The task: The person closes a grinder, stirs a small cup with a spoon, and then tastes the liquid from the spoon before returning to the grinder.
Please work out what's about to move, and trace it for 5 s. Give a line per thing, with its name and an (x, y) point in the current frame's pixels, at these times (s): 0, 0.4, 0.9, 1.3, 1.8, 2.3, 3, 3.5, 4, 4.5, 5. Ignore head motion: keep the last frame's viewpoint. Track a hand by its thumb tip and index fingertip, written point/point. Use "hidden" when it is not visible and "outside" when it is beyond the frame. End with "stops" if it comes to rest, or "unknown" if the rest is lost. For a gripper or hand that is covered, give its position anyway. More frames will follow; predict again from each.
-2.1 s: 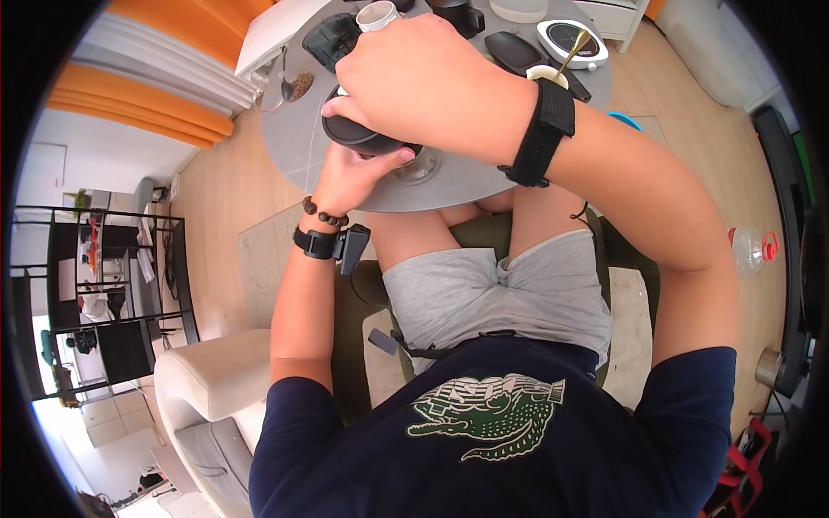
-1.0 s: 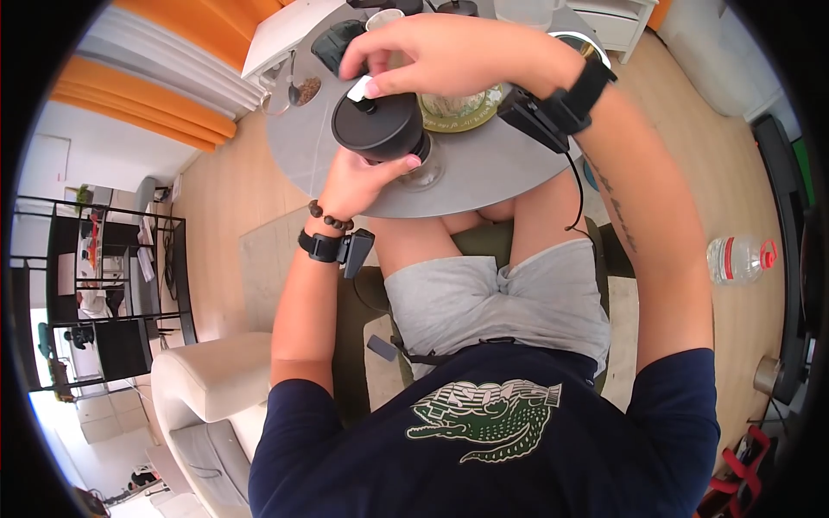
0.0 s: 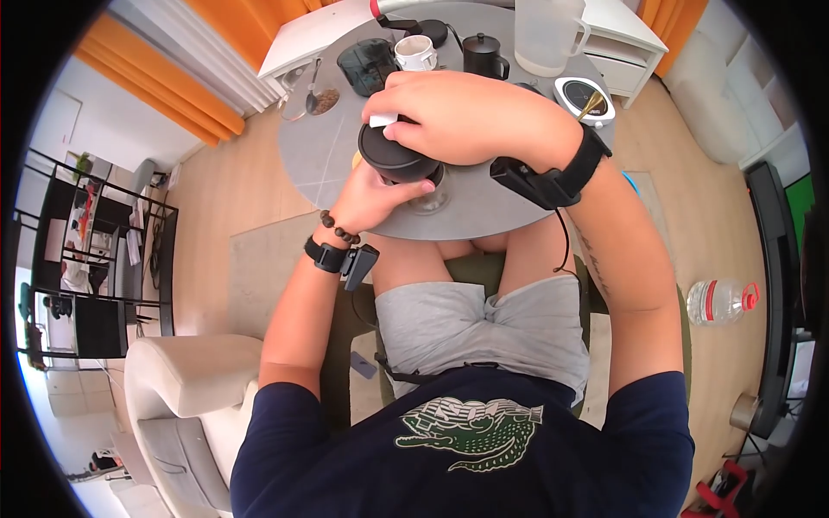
right hand: (388, 131)/(382, 114) (376, 116)/(380, 100) (385, 139)/(392, 118) (395, 138)/(385, 113) (378, 140)/(378, 117) (386, 131)/(390, 114) (408, 123)/(387, 117) (393, 119)/(397, 107) (388, 121)/(392, 107) (409, 113)/(392, 112) (409, 107)/(396, 116)

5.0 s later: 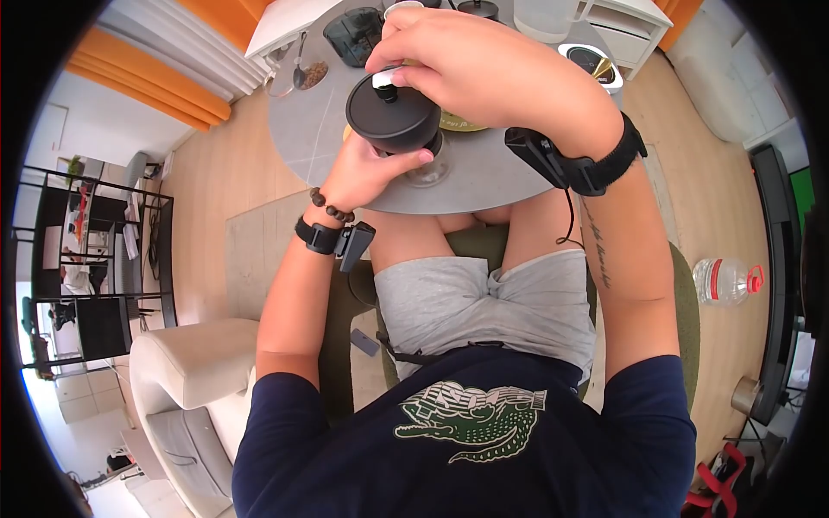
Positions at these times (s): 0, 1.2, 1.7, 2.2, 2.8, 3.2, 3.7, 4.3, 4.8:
black manual coffee grinder: (398, 128) (393, 136) (394, 133) (395, 129) (387, 127) (381, 132) (385, 131) (389, 125) (389, 125)
left hand: (431, 155)/(420, 113) (428, 159)/(415, 106) (428, 160)/(417, 108) (428, 163)/(408, 97) (422, 161)/(398, 92) stops
right hand: (397, 69)/(384, 81) (363, 100)/(365, 73) (377, 93)/(374, 76) (387, 94)/(359, 84) (354, 92)/(418, 83) (364, 100)/(358, 95) (369, 102)/(376, 84) (400, 89)/(371, 67) (380, 101)/(354, 69)

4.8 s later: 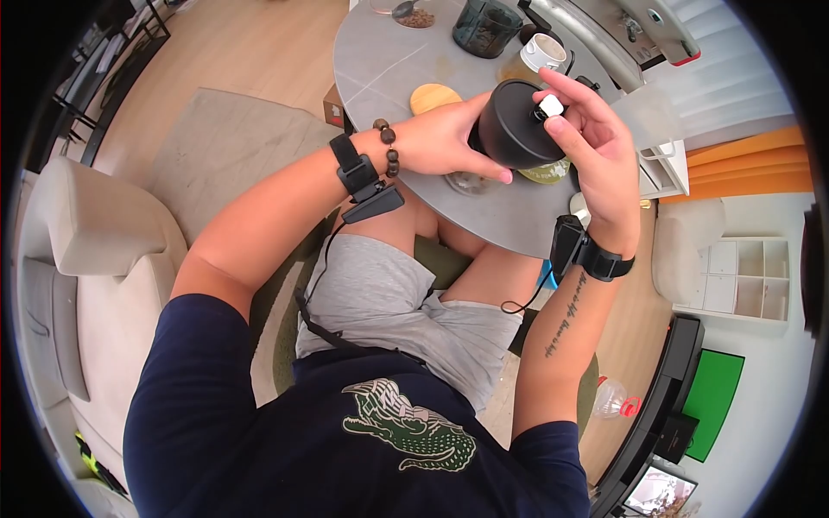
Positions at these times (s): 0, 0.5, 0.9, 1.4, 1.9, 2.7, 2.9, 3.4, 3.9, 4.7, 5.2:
left hand: (506, 180)/(523, 107) (508, 179)/(519, 104) (509, 179)/(521, 106) (509, 179)/(523, 106) (503, 179)/(521, 108) (507, 180)/(522, 115) (509, 180)/(521, 113) (508, 183)/(520, 111) (509, 180)/(525, 114) (506, 180)/(524, 128) (504, 176)/(520, 123)
right hand: (542, 117)/(541, 72) (535, 108)/(541, 73) (530, 105)/(539, 87) (529, 90)/(545, 86) (527, 93)/(543, 87) (553, 107)/(548, 96) (563, 106)/(547, 87) (552, 109)/(557, 90) (540, 105)/(573, 128) (556, 112)/(576, 126) (550, 111)/(567, 132)

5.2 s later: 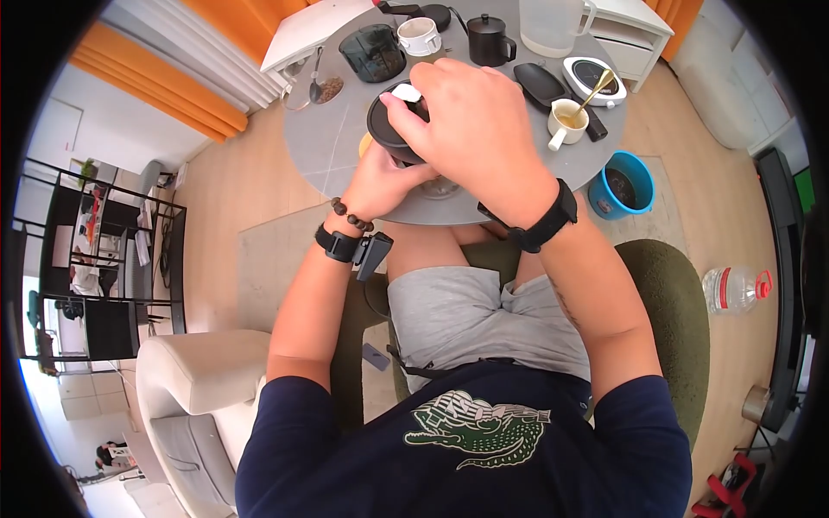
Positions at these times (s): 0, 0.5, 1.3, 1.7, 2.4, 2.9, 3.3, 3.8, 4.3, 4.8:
left hand: (443, 168)/(427, 116) (446, 168)/(435, 122) (447, 170)/(434, 125) (447, 168)/(434, 124) (447, 169)/(431, 117) (445, 169)/(425, 113) (445, 170)/(425, 112) (447, 172)/(426, 109) (444, 172)/(434, 127) (443, 170)/(438, 134)
right hand: (394, 106)/(427, 102) (395, 96)/(414, 75) (413, 92)/(389, 96) (409, 97)/(391, 97) (414, 100)/(388, 94) (411, 106)/(385, 98) (411, 108)/(388, 99) (409, 110)/(391, 98) (409, 113)/(382, 101) (401, 106)/(387, 107)

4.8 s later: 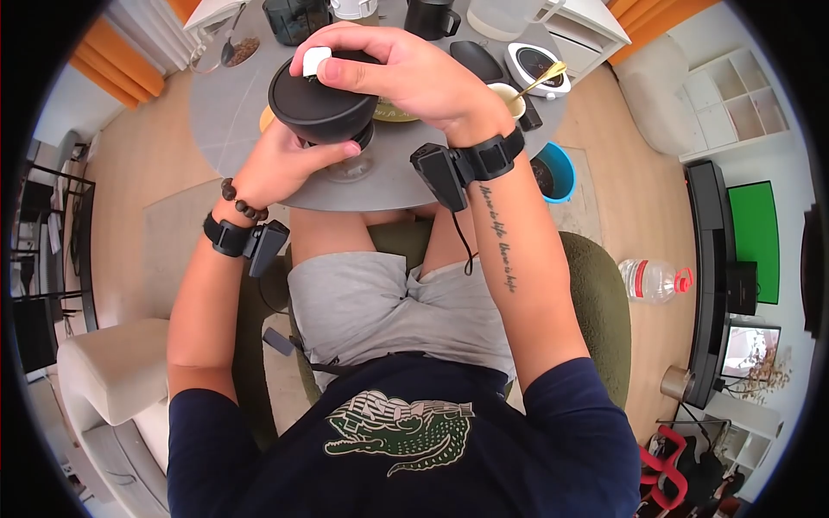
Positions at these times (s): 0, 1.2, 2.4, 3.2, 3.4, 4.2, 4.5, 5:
black manual coffee grinder: (328, 114) (327, 109) (312, 107) (313, 94) (309, 94) (326, 109) (327, 106) (319, 95)
left hand: (353, 148)/(352, 105) (353, 141)/(348, 101) (344, 138)/(333, 100) (348, 137)/(345, 98) (336, 141)/(336, 107) (359, 142)/(355, 92) (358, 141)/(353, 93) (348, 143)/(342, 90)
right hand: (312, 68)/(295, 69) (304, 70)/(311, 57) (285, 73)/(325, 57) (258, 75)/(291, 57) (257, 68)/(296, 63) (339, 49)/(355, 7) (327, 38)/(346, 12) (293, 79)/(338, 45)

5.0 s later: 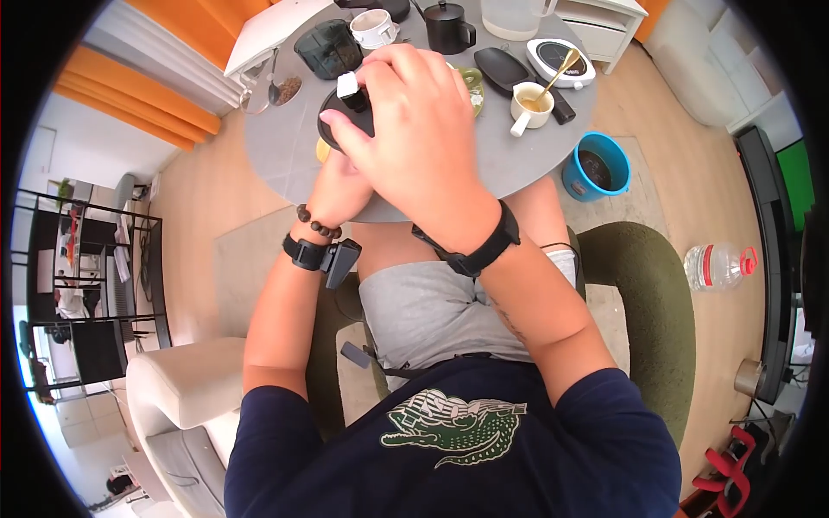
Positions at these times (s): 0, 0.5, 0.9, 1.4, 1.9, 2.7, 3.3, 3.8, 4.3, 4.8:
black manual coffee grinder: (363, 127) (355, 132) (364, 135) (369, 135) (368, 130) (363, 131) (364, 134) (301, 103) (240, 126) (263, 133)
left hand: (398, 163)/(384, 117) (400, 159)/(384, 108) (401, 155)/(386, 106) (406, 166)/(394, 117) (399, 159)/(389, 124) (400, 163)/(393, 130) (406, 162)/(374, 99) (336, 124)/(299, 86) (265, 117)/(231, 118) (283, 132)/(278, 116)
right hand: (336, 119)/(365, 86) (349, 118)/(333, 97) (313, 129)/(340, 119) (354, 85)/(355, 59) (348, 94)/(381, 77) (331, 106)/(374, 85) (331, 120)/(319, 63) (376, 106)/(381, 48) (446, 96)/(435, 58) (470, 105)/(450, 68)

